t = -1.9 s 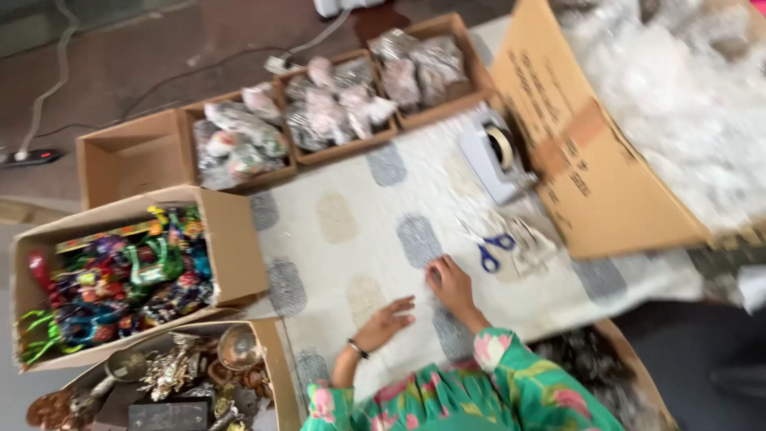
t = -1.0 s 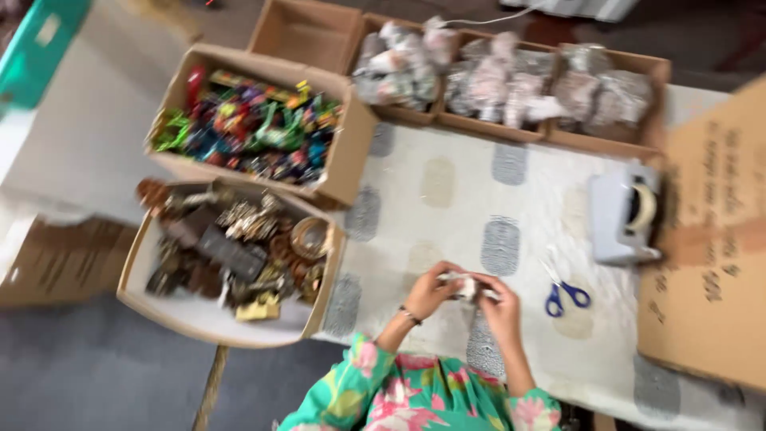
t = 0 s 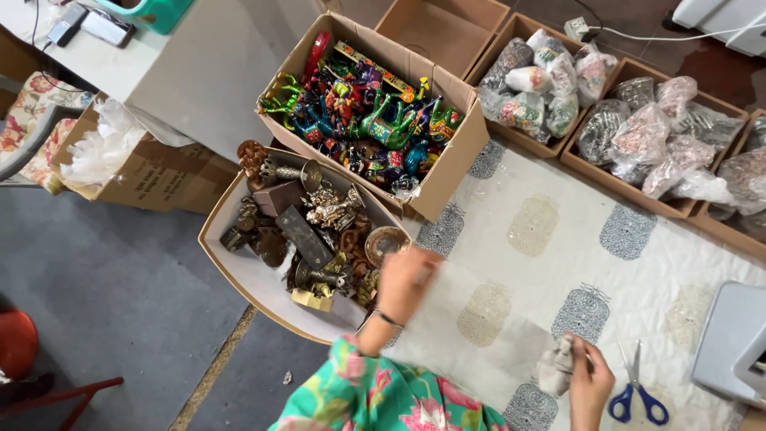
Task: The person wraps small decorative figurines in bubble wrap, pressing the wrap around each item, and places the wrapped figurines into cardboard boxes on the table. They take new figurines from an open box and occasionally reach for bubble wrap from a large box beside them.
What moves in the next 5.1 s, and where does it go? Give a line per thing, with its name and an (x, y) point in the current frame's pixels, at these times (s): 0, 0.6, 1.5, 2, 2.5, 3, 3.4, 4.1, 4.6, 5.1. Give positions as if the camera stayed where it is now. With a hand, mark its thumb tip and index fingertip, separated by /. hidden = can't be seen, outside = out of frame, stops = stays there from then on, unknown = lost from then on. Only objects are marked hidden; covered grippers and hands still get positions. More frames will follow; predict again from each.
small off-white cloth rag: (555, 365) (519, 369) (571, 366) (576, 367) (571, 367) (567, 376) (562, 401) (547, 342) (570, 334) (561, 343)
small dark blue and red animal figurine: (333, 147) (333, 147) (333, 147) (336, 135) (339, 123) (546, 309) (542, 331) (535, 327) (543, 330) (542, 326)
left hand: (435, 270)/(439, 262) (489, 345)/(495, 331) (308, 229)/(306, 222) (337, 140)/(330, 143) (337, 126)/(329, 120) (538, 313)/(548, 299) (535, 353)/(553, 336) (522, 331)/(523, 314) (529, 331)/(529, 315) (525, 322)/(524, 310)
right hand: (579, 342)/(575, 335) (508, 356)/(534, 333) (556, 354)/(567, 350) (563, 351)/(570, 359) (565, 353)/(569, 361) (563, 375)/(570, 364) (557, 399)/(567, 389) (555, 348)/(554, 333) (569, 329)/(571, 318) (551, 355)/(569, 333)

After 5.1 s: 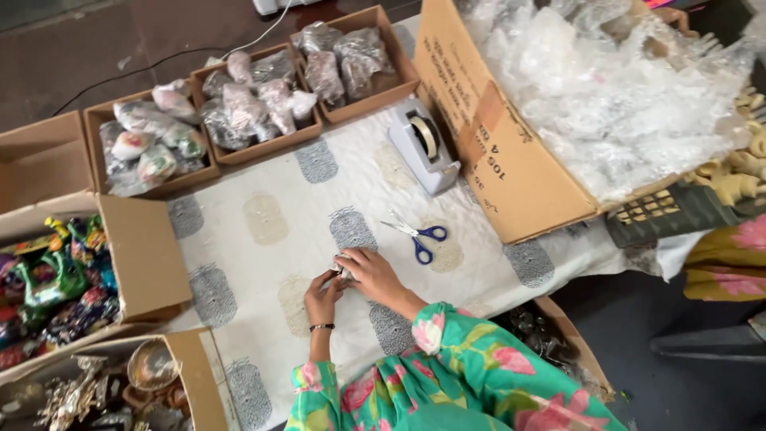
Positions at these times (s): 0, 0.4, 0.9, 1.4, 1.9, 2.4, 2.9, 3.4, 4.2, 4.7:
small off-white cloth rag: (346, 268) (359, 260) (370, 264) (371, 266) (381, 264) stops
small dark blue and red animal figurine: (339, 269) (343, 259) (349, 266) (352, 272) (360, 268) stops
left hand: (339, 277)/(334, 270) (329, 274)/(332, 269) (344, 283)/(341, 273) (354, 286)/(344, 276) (364, 284)/(354, 277) stops
right hand: (350, 281)/(336, 259) (345, 270)/(345, 250) (351, 270)/(359, 264) (357, 266)/(363, 262) (364, 262)/(370, 260) (364, 264)/(371, 262) (362, 260)/(369, 258) (365, 264)/(371, 261) stops

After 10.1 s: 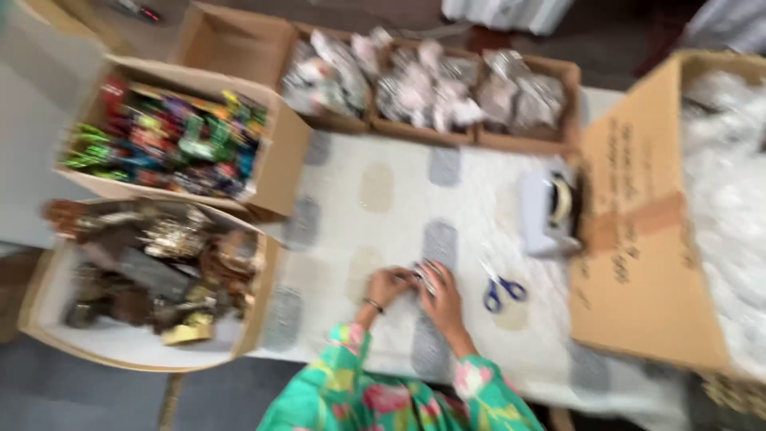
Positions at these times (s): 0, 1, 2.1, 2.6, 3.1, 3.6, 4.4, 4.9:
left hand: (414, 283)/(412, 276) (409, 279)/(407, 272) (412, 275)/(410, 268) (413, 277)/(411, 270) (406, 266)/(410, 267) (411, 271)/(413, 270) (406, 281)/(406, 271) (407, 279)/(406, 269)
right hand: (423, 287)/(424, 264) (416, 291)/(420, 268) (424, 289)/(431, 262) (438, 278)/(442, 259) (418, 281)/(422, 263) (422, 270)/(427, 268) stops

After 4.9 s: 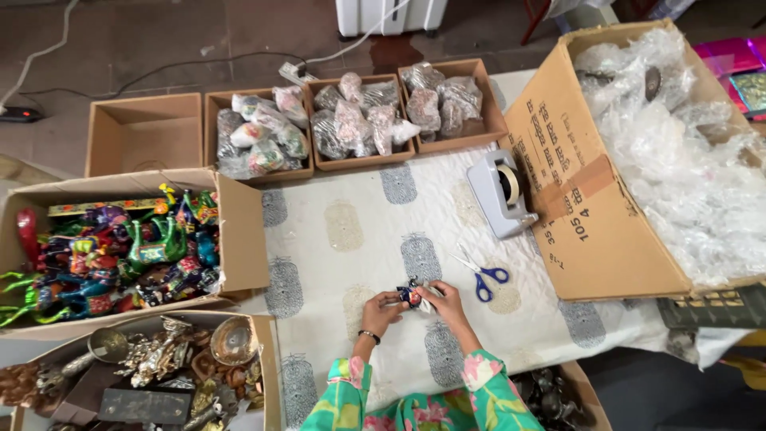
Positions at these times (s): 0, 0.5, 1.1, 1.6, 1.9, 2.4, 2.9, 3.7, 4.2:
small off-white cloth rag: (427, 299) (427, 300) (427, 300) (428, 298) (428, 298) (429, 297) (438, 284) (421, 292) (437, 288)
left hand: (405, 305)/(401, 295) (406, 303)/(401, 295) (406, 305)/(401, 297) (407, 303)/(401, 296) (407, 303)/(401, 296) (407, 302)/(401, 295) (405, 300)/(395, 285) (394, 292)/(401, 291) (402, 301)/(401, 293)
right hand: (419, 289)/(420, 290) (418, 289)/(420, 290) (418, 289)/(421, 291) (418, 287)/(421, 290) (420, 287)/(421, 289) (420, 285)/(421, 287) (427, 279)/(433, 272) (410, 294)/(412, 284) (426, 285)/(429, 281)

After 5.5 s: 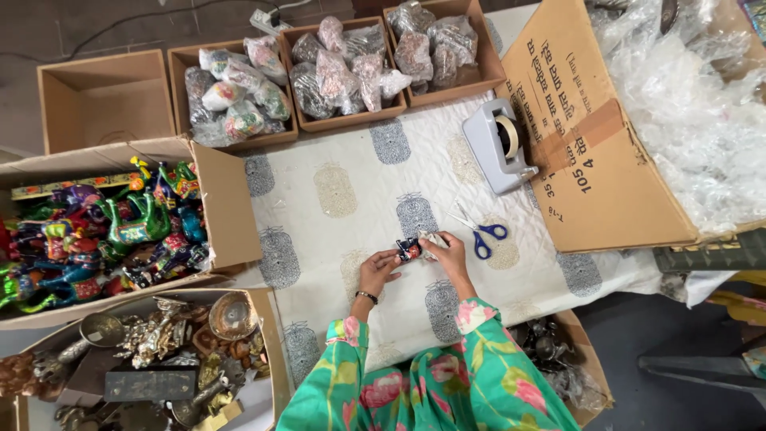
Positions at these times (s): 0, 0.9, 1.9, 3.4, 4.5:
small off-white cloth rag: (432, 242) (432, 246) (430, 245) (432, 244) (414, 247)
right hand: (422, 240)/(426, 235) (421, 242)/(426, 240) (421, 240)/(424, 240) (422, 239)/(426, 239) (406, 248)/(412, 236)

